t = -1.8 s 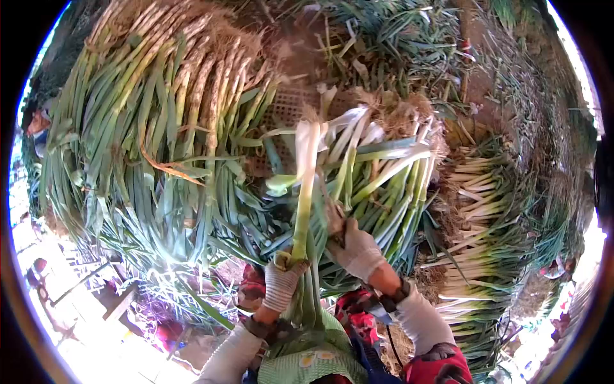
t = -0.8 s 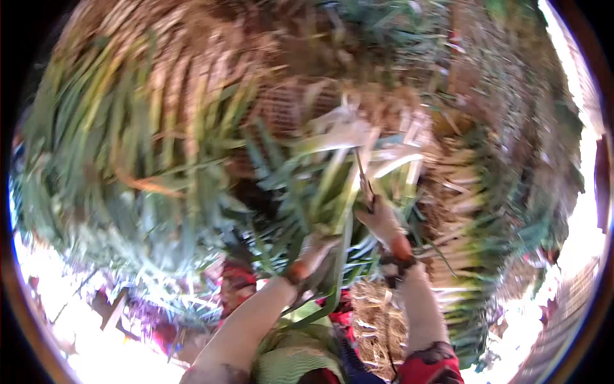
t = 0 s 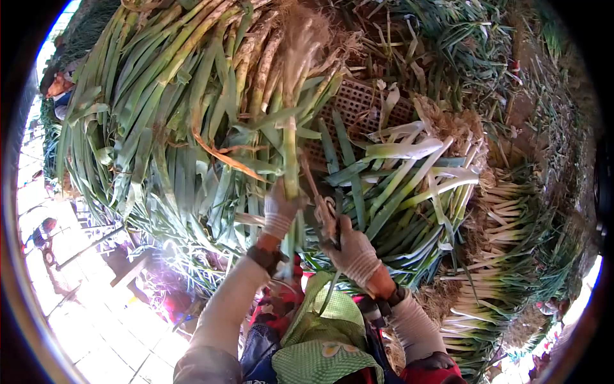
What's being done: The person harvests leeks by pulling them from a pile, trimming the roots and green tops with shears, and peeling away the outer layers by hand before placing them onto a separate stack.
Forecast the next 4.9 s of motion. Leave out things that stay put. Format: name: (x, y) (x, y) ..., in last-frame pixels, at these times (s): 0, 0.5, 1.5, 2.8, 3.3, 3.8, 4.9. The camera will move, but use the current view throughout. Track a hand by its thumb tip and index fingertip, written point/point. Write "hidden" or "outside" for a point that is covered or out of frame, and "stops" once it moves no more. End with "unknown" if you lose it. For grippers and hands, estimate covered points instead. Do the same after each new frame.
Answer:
metal air gun tool with long nozzle: (324, 211) (341, 240) (338, 144) (310, 221) (304, 209) (294, 170) (417, 195)
leek: (291, 158) (312, 178) (305, 173) hidden hidden hidden hidden
thick leek: hidden hidden hidden (257, 142) (277, 163) (280, 159) (387, 197)
left hand: (307, 198)/(292, 180) (325, 234)/(315, 207) (306, 224)/(297, 199) (259, 183)/(249, 154) (283, 210)/(270, 184) (282, 206)/(263, 183) (370, 241)/(364, 211)
right hand: (324, 245)/(341, 223) (338, 272)/(358, 253) (331, 166)/(346, 155) (309, 257)/(328, 230) (305, 238)/(322, 212) (292, 194)/(313, 180) (404, 213)/(422, 206)

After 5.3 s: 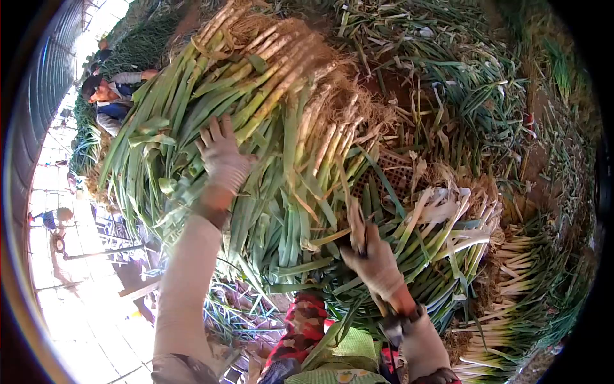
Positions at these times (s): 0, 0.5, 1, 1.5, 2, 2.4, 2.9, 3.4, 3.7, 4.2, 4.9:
metal air gun tool with long nozzle: (356, 223) (322, 240) (353, 240) (366, 264) (377, 283) (372, 313) (384, 253) (386, 241) (384, 246) (389, 226) (393, 289)
pair of leeks: (251, 125) (282, 178) (322, 227) (353, 250) (361, 251) (364, 258) (367, 251) (366, 249) (363, 249) (364, 251) (378, 278)
left hand: (250, 153)/(223, 113) (289, 223)/(265, 197) (314, 257)/(302, 239) (351, 280)/(340, 261) (368, 276)/(357, 262) (364, 280)/(361, 263) (368, 278)/(362, 262) (367, 282)/(357, 261) (365, 283)/(352, 262) (363, 281)/(358, 262) (372, 314)/(371, 297)
right hand: (345, 251)/(362, 235) (316, 266)/(337, 245) (345, 265)/(365, 252) (360, 283)/(377, 273) (370, 302)/(386, 293) (367, 333)/(384, 319) (381, 268)/(394, 263) (381, 258)/(394, 253) (381, 263)/(394, 259) (388, 240)/(396, 237) (388, 308)/(404, 298)

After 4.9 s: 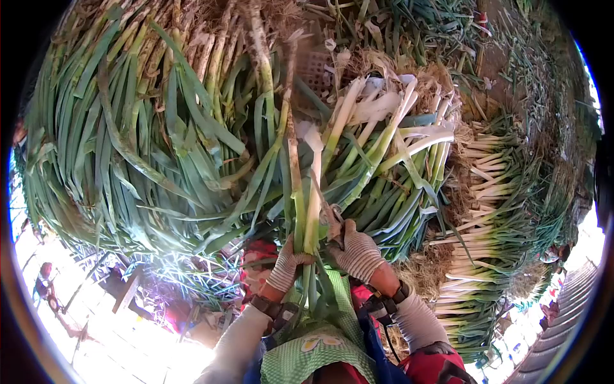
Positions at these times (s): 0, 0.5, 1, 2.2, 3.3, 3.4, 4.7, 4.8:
metal air gun tool with long nozzle: (332, 221) (311, 238) (316, 220) (310, 171) (414, 199) (397, 189) (356, 180) (353, 196)
pair of leeks: (306, 211) (293, 212) (282, 213) (301, 219) (394, 188) (378, 172) stops
thin leek: hidden hidden hidden (281, 98) (281, 98) (281, 98) (335, 191) (336, 195)
left hand: (313, 259)/(309, 234) (313, 259)/(295, 224) (304, 257)/(285, 221) (310, 271)/(305, 235) (384, 219)/(374, 188) (357, 201)/(351, 186) (331, 237)/(327, 214) (330, 235)/(326, 210)
right hand: (330, 248)/(350, 230) (318, 270)/(335, 250) (319, 246)/(335, 229) (317, 194)/(329, 180) (402, 216)/(419, 209) (381, 213)/(397, 201) (353, 202)/(371, 189) (353, 222)/(372, 206)

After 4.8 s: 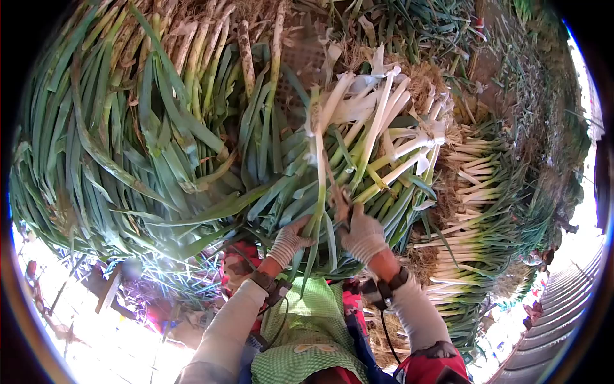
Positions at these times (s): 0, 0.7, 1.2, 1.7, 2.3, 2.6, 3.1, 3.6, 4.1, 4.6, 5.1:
metal air gun tool with long nozzle: (340, 202) (332, 158) (405, 183) (343, 172) (332, 226) (339, 248) (339, 189) (348, 150) (372, 164) (379, 177) (295, 162)
thin leek: (320, 200) (317, 187) (376, 178) (367, 178) (367, 178) (367, 178) (367, 178) (367, 178) hidden hidden hidden
leek: (273, 82) (273, 82) (273, 82) (276, 83) (314, 175) (317, 177) (324, 162) (315, 171) (359, 209) (352, 167) (352, 167)
thick leek: (250, 96) (250, 96) (250, 96) (250, 96) (250, 96) (250, 96) (250, 96) (250, 96) (250, 96) (250, 96) (253, 111)
left hand: (314, 240)/(310, 214) (325, 214)/(316, 196) (366, 223)/(361, 203) (280, 122)/(268, 98) (309, 224)/(304, 196) (307, 223)/(302, 194) (323, 189)/(316, 179) (309, 201)/(310, 189) (345, 241)/(343, 220) (310, 181)/(307, 166) (263, 147)/(245, 136)
right hand: (339, 229)/(359, 213) (332, 178)/(347, 163) (389, 210)/(405, 196) (334, 198)/(351, 183) (335, 253)/(351, 232) (336, 275)/(354, 255) (334, 215)/(353, 201) (345, 178)/(362, 164) (367, 189)/(385, 175) (364, 202)/(383, 189) (297, 187)/(312, 172)

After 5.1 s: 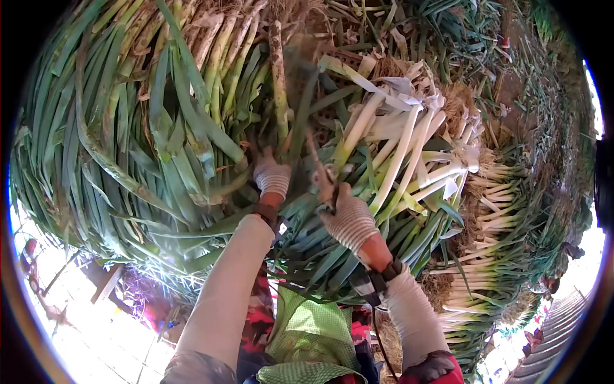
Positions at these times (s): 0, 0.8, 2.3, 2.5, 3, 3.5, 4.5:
metal air gun tool with long nozzle: (324, 182) (384, 210) (362, 155) (348, 230) (448, 228) (389, 243) (345, 290)
thick leek: (282, 120) (329, 104) (327, 189) (323, 188) (387, 232) (401, 213) (401, 213)
left hand: (287, 161)/(268, 146) (318, 175)/(299, 143) (301, 240)/(310, 235) (309, 254)/(310, 229) (361, 311)/(348, 270) (369, 273)/(371, 243) (319, 274)/(315, 241)
right hand: (324, 211)/(341, 195) (374, 245)/(396, 222) (363, 180)/(369, 171) (354, 260)/(370, 237) (428, 257)/(453, 240) (367, 277)/(395, 248) (339, 322)/(363, 300)

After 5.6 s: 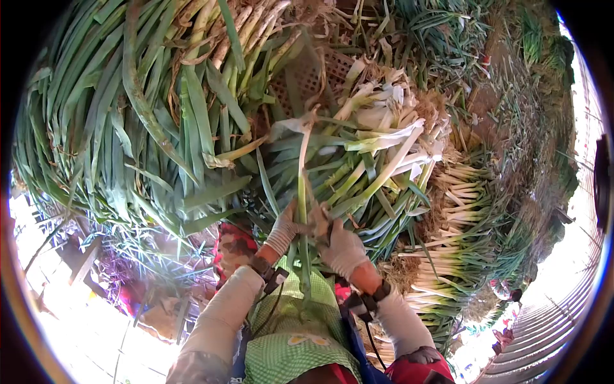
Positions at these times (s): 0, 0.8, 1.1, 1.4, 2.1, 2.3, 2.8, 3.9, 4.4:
metal air gun tool with long nozzle: (319, 221) (321, 150) (357, 171) (407, 197) (264, 168) (300, 190) (329, 230) (354, 155) (396, 171)
thin leek: (302, 192) (296, 178) (341, 188) (376, 191) (376, 191) (376, 191) (376, 191) hidden hidden
leek: hidden hidden hidden (216, 61) (206, 76) (252, 124) (304, 175) (315, 174) (362, 193)
left hand: (313, 232)/(302, 197) (301, 229)/(298, 198) (323, 253)/(322, 212) (347, 228)/(352, 200) (216, 117)/(190, 102) (264, 203)/(238, 176) (303, 230)/(291, 202) (311, 225)/(297, 204) (355, 252)/(338, 225)
right hand: (321, 246)/(339, 229) (322, 174)/(332, 167) (349, 195)/(357, 172) (390, 222)/(407, 209) (264, 203)/(285, 180) (300, 233)/(322, 205) (322, 262)/(342, 246) (347, 173)/(361, 167) (386, 188)/(394, 177)

